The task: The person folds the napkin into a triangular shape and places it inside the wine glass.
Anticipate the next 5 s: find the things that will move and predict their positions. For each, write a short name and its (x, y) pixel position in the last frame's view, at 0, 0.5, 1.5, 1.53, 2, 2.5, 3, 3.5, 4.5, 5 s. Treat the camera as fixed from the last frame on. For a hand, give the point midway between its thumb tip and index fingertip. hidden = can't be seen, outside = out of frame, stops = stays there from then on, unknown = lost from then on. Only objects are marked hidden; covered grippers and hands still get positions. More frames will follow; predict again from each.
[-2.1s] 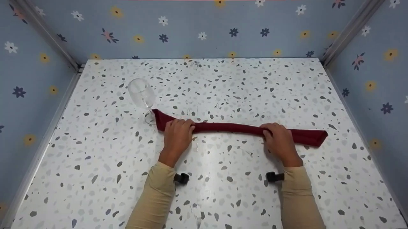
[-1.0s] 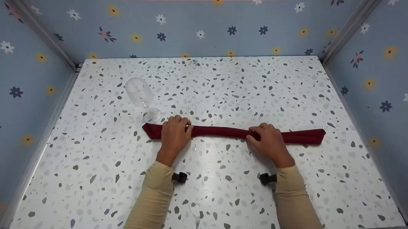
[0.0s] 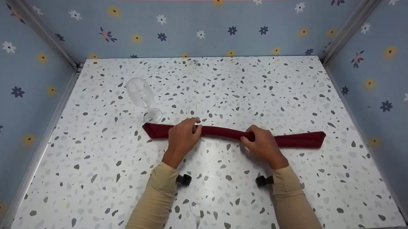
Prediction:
dark red cloth napkin: (232, 134) (231, 131) (235, 123) (235, 123) (235, 124) (233, 128) (234, 132) (236, 125) (236, 122) (240, 121)
left hand: (195, 121) (201, 123) (223, 118) (223, 118) (225, 119) (226, 122) (228, 125) (228, 121) (231, 124) (230, 125)
right hand: (240, 135) (238, 130) (243, 126) (243, 126) (242, 128) (239, 132) (237, 135) (240, 130) (237, 133) (237, 131)

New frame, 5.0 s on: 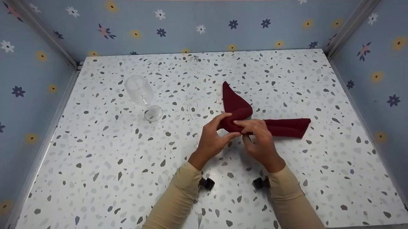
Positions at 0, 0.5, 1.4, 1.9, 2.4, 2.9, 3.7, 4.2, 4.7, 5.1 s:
dark red cloth napkin: (241, 118) (240, 116) (236, 110) (236, 110) (241, 112) (242, 114) (244, 117) (244, 114) (246, 113) (247, 111)
left hand: (231, 122) (225, 118) (208, 109) (207, 111) (216, 116) (220, 118) (228, 123) stops
right hand: (238, 129) (238, 123) (230, 121) (227, 123) (235, 120) (235, 120) (238, 119) (240, 120) (236, 123) (240, 120)

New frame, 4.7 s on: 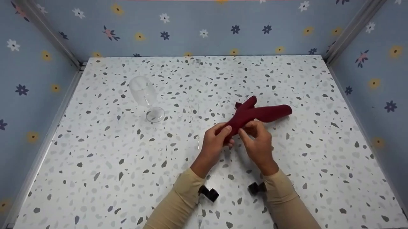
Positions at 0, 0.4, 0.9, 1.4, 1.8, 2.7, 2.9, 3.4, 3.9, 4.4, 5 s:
dark red cloth napkin: (247, 115) (249, 114) (250, 114) (252, 117) (253, 116) (255, 119) (256, 118) (264, 117) (268, 118) stops
left hand: (228, 123) (229, 123) (235, 127) (242, 133) (239, 133) (234, 132) (235, 133) (232, 127) (223, 124) (202, 115) (184, 110)
right hand: (237, 125) (242, 122) (246, 119) (253, 120) (254, 121) (248, 116) (249, 116) (258, 113) (263, 112) stops

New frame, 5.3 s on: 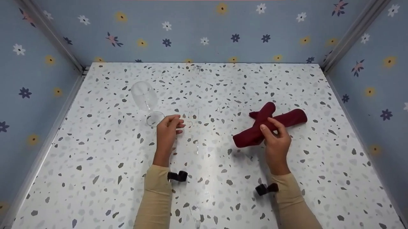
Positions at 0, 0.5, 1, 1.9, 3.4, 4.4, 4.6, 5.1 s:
clear wine glass: (146, 101) (146, 101) (146, 101) (146, 102) (152, 102) (176, 103) (180, 103) (191, 105)
left hand: (175, 114) (165, 112) (150, 111) (143, 103) (147, 98) (170, 99) (174, 99) (185, 101)

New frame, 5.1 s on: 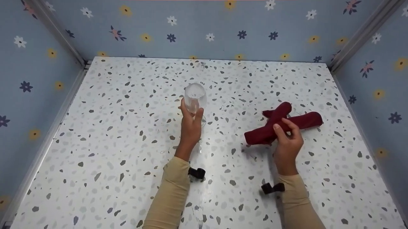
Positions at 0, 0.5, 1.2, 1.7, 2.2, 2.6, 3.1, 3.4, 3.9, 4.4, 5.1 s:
dark red cloth napkin: (279, 124) (279, 124) (278, 124) (280, 125) (285, 124) (284, 118) (288, 106) (288, 99) (279, 89) (274, 87) (271, 81)
clear wine glass: (196, 103) (210, 107) (224, 111) (229, 113) stops
left hand: (189, 99) (202, 103) (218, 108) (222, 110) (226, 112) stops
right hand: (274, 118) (274, 118) (274, 119) (276, 119) (281, 117) (281, 109) (285, 98) (286, 91) (276, 81) (268, 80) (255, 82)

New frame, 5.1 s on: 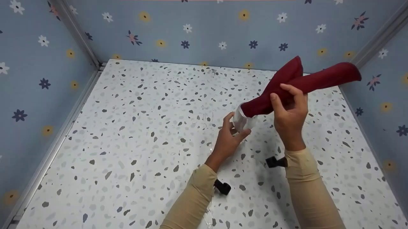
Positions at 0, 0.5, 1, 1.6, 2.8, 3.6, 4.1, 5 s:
dark red cloth napkin: (287, 87) (283, 81) (285, 83) (282, 83) (278, 86) (273, 90) (274, 92) (273, 95)
right hand: (271, 88) (262, 88) (260, 89) (254, 90) (250, 92) (247, 98) (246, 99) (247, 102)

